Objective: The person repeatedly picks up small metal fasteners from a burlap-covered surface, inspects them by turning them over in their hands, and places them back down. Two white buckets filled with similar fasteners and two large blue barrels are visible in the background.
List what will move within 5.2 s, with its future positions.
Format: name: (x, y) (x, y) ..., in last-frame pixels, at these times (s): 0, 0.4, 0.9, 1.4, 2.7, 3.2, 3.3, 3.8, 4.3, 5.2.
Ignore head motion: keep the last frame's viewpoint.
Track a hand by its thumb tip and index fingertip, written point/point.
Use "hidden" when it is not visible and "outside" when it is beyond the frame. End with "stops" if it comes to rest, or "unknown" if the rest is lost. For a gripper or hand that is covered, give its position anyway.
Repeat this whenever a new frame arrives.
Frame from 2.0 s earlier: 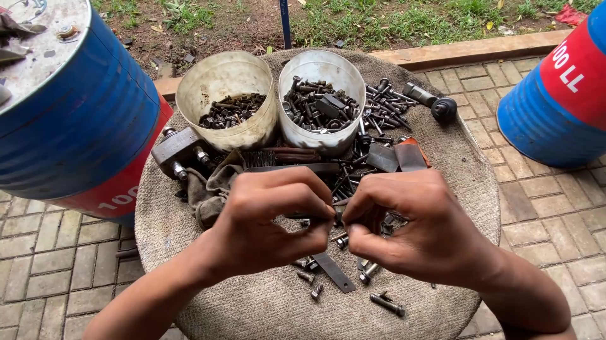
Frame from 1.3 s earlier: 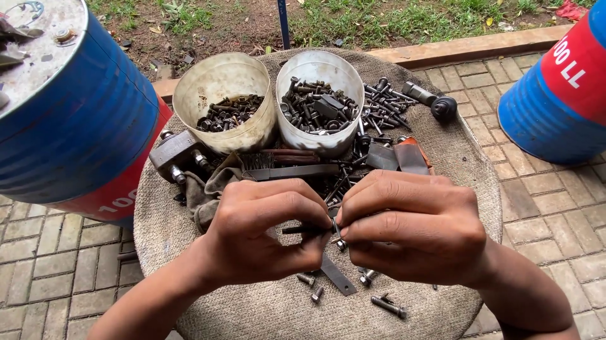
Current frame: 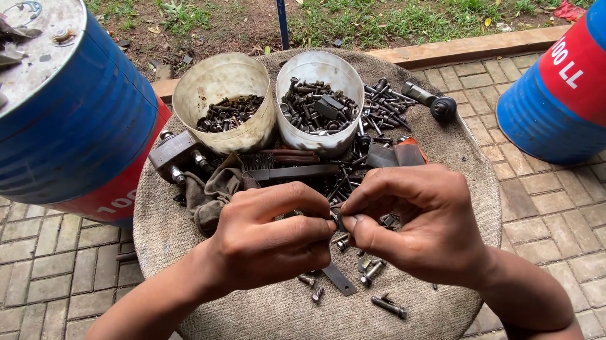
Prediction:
dark steel hex bolt: (332, 218) (334, 218) (330, 219) (334, 219) (338, 225) (337, 230) (337, 230) (336, 235) (340, 243) (337, 223)
small gray sandpaper piece: (341, 221) (341, 219) (340, 218) (342, 224) (346, 228) (342, 209) (340, 208) (341, 235) (345, 241) (348, 220)
left hand: (337, 231)/(329, 228) (337, 228)/(334, 225) (330, 224)/(325, 225) (336, 228)/(328, 229) (336, 253)/(327, 238) (335, 264)/(327, 246) (336, 245)/(332, 246) (335, 252)/(332, 244) (336, 254)/(335, 250) (339, 224)/(332, 221)
right hand: (343, 219)/(344, 214) (347, 213)/(346, 215) (352, 219)/(346, 219) (352, 222)/(348, 227) (358, 225)/(352, 230) (347, 205)/(348, 200) (345, 218)/(345, 195) (351, 269)/(353, 249) (354, 285)/(361, 259) (352, 229)/(357, 224)

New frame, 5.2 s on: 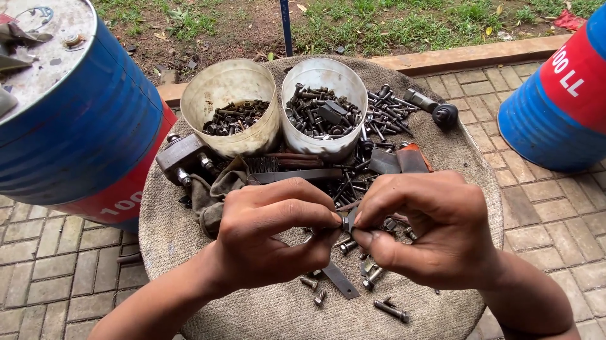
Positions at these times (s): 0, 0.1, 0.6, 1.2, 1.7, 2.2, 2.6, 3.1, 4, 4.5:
dark steel hex bolt: (341, 224) (341, 220) (323, 227) (324, 227) (326, 232) (326, 229) (328, 223) (320, 224) (318, 234) (321, 229)
small gray sandpaper piece: (351, 221) (351, 219) (351, 219) (354, 221) (354, 223) (352, 222) (359, 201) (348, 222) (346, 213) (348, 223)
right hand: (356, 230)/(360, 225) (352, 227)/(359, 221) (355, 221)/(360, 223) (356, 222)/(364, 219) (357, 223)/(368, 228) (353, 224)/(363, 221) (358, 207)/(368, 204) (346, 228)/(351, 225) (346, 215)/(351, 213) (349, 223)/(354, 224)

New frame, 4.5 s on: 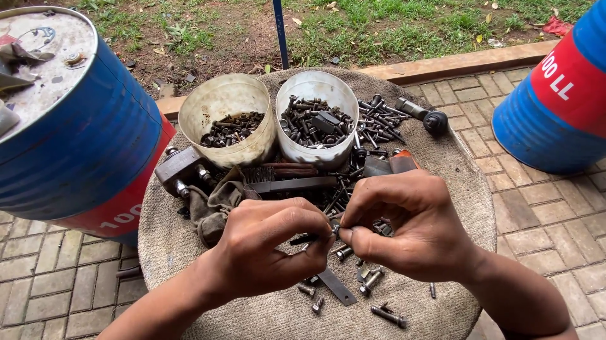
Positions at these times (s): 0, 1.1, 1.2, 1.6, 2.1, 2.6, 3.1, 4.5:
dark steel hex bolt: (312, 236) (301, 233) (300, 233) (330, 231) (327, 231) (326, 232) (330, 235) (304, 237)
small gray sandpaper piece: (339, 229) (343, 215) (340, 224) (338, 229) (337, 228) (337, 227) (336, 228) (335, 236)
left hand: (332, 229)/(327, 234) (326, 230)/(324, 223) (326, 227)/(324, 222) (327, 234)/(324, 241) (326, 233)/(320, 242) (325, 233)/(319, 242) (327, 237)/(324, 247) (327, 236)/(322, 231)
right hand: (340, 230)/(345, 231) (348, 220)/(349, 211) (345, 232)/(346, 221) (343, 234)/(344, 237) (341, 236)/(344, 239) (337, 239)/(344, 232) (338, 236)/(348, 232) (338, 262)/(346, 250)

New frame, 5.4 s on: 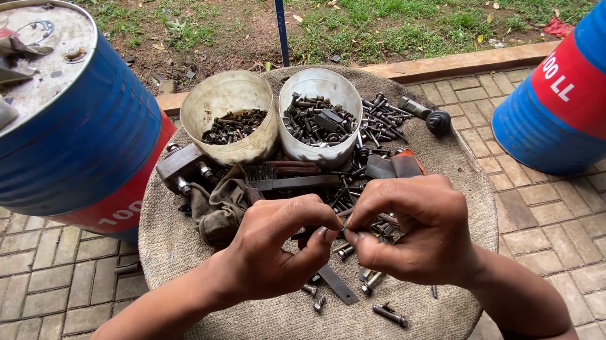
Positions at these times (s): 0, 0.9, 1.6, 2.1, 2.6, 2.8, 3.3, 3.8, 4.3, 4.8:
dark steel hex bolt: (311, 233) (314, 229) (315, 230) (314, 231) (314, 230) hidden hidden hidden (313, 197) (332, 197)
small gray sandpaper piece: (345, 229) (342, 214) (344, 225) (343, 230) (342, 231) (345, 225) (332, 168) (320, 185) (333, 185) (342, 200)
left hand: (331, 228)/(334, 226) (330, 225)/(334, 222) (331, 224)/(331, 224) (329, 226)/(329, 225) (329, 223)/(331, 220) (325, 212)/(330, 203) (306, 178)/(320, 177) (304, 201)/(306, 196) (317, 203)/(333, 194) (326, 200)/(334, 187)
right hand: (353, 230)/(352, 227) (344, 216)/(348, 212) (345, 255)/(352, 239) (343, 263)/(352, 246) (340, 255)/(348, 241) (340, 242)/(350, 229) (346, 180)/(346, 174) (338, 199)/(334, 197) (345, 193)/(338, 181) (344, 204)/(339, 196)

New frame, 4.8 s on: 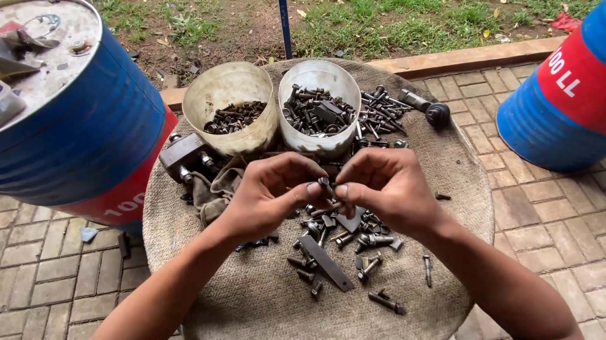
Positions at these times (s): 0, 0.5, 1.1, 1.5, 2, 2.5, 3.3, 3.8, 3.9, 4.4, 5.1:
dark steel hex bolt: (326, 186) (331, 200) (324, 211) (311, 212) (306, 215) (310, 209) (310, 222) stops
small gray sandpaper piece: (335, 189) (337, 197) (331, 210) (331, 211) (330, 208) (335, 206) (329, 211) stops
left hand: (320, 189)/(328, 177) (329, 203)/(339, 191) (325, 214)/(315, 206) (322, 214)/(309, 210) (324, 214)/(307, 214) (318, 212)/(296, 210) (324, 221)/(311, 218) (324, 220)/(310, 218) (324, 220)/(309, 218) (321, 219)/(308, 218) (327, 222)/(315, 223)
right hand: (337, 193)/(332, 185) (337, 198)/(335, 194) (330, 212)/(334, 208) (334, 213)/(334, 212) (335, 203)/(336, 205) (337, 207)/(343, 208) (331, 211)/(334, 213) (334, 208)/(335, 211) (332, 214)/(332, 214) (331, 210)/(331, 210) (334, 210)/(336, 208)

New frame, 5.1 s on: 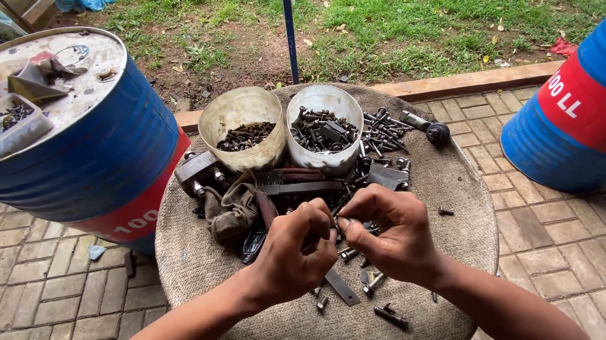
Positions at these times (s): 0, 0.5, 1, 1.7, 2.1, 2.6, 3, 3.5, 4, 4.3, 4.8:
dark steel hex bolt: (322, 236) (323, 238) (326, 234) (329, 230) (333, 227) (339, 228) (335, 233) (334, 236) (336, 233) (333, 229) (335, 233)
small gray sandpaper piece: (338, 221) (339, 226) (341, 224) (341, 224) (340, 222) (342, 223) (345, 226) (342, 233) stops
left hand: (335, 233)/(324, 234) (336, 233)/(319, 234) (337, 237)/(328, 239) (337, 236)/(324, 240) (339, 239)/(325, 243) (341, 244)/(330, 248) (337, 236)/(324, 240) (334, 241)/(324, 242) (336, 239)/(324, 243) (334, 234)/(320, 241) (336, 239)/(326, 245)
right hand: (342, 222)/(344, 220) (342, 229)/(344, 228) (344, 224)/(347, 223) (345, 225)/(347, 227) (342, 224)/(346, 226) (344, 224)/(349, 227) (348, 227)/(355, 229) (348, 234)/(346, 235) (348, 229)/(348, 231) (346, 234)/(346, 236) (349, 233)/(350, 235)

